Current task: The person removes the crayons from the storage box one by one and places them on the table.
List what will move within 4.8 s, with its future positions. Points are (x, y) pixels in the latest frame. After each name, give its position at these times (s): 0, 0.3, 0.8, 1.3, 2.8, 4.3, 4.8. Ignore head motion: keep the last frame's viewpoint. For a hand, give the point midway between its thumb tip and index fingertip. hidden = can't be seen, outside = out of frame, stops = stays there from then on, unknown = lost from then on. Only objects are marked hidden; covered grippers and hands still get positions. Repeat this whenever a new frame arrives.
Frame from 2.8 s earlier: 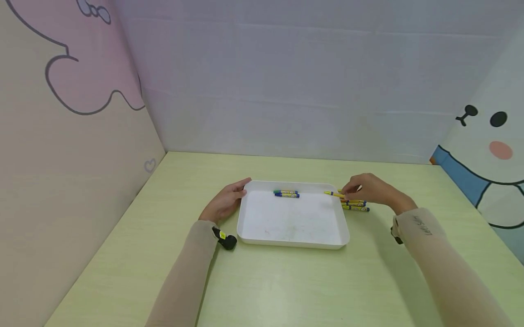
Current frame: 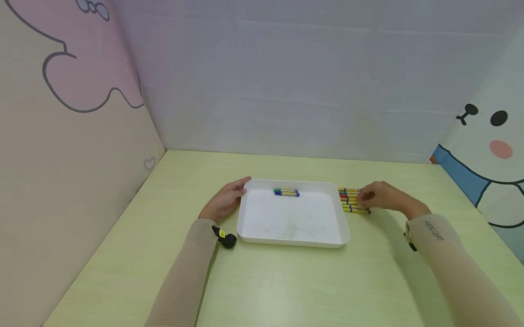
right hand: (356, 204) (348, 195) (330, 187) (312, 183) (291, 196) (292, 198) (304, 197)

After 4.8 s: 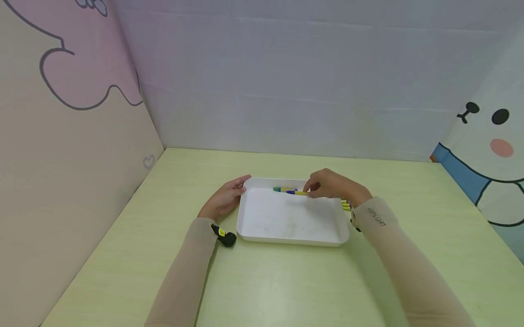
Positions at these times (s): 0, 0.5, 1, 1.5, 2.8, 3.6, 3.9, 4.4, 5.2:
blue crayon: (298, 193) (321, 192) (338, 192) (355, 198) (357, 211) stops
right hand: (305, 195) (327, 194) (344, 196) (358, 201) (360, 212) (359, 210) (354, 203) (338, 190) (309, 182)

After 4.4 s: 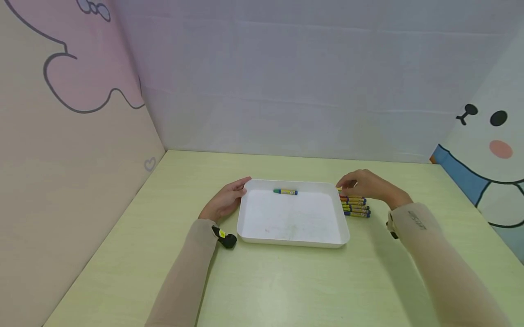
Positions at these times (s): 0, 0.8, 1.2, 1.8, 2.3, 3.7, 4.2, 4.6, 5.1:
green crayon: (286, 192) (286, 192) (286, 192) (286, 192) (287, 192) (289, 193) (299, 192) (314, 192) (333, 193)
right hand: (338, 191) (309, 184) (298, 187) (291, 191) (292, 196) (294, 196) (306, 194) (321, 194) (340, 197)

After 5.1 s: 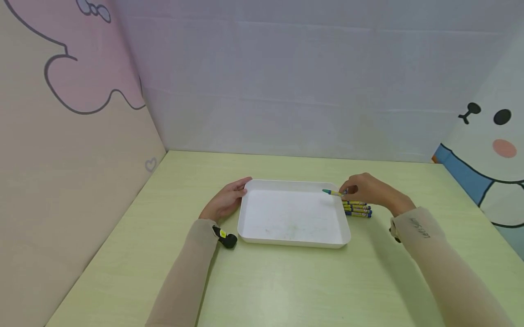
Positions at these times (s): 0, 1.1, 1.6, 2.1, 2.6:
green crayon: (334, 193) (356, 210) (358, 218) stops
right hand: (341, 197) (363, 213) (363, 219) stops

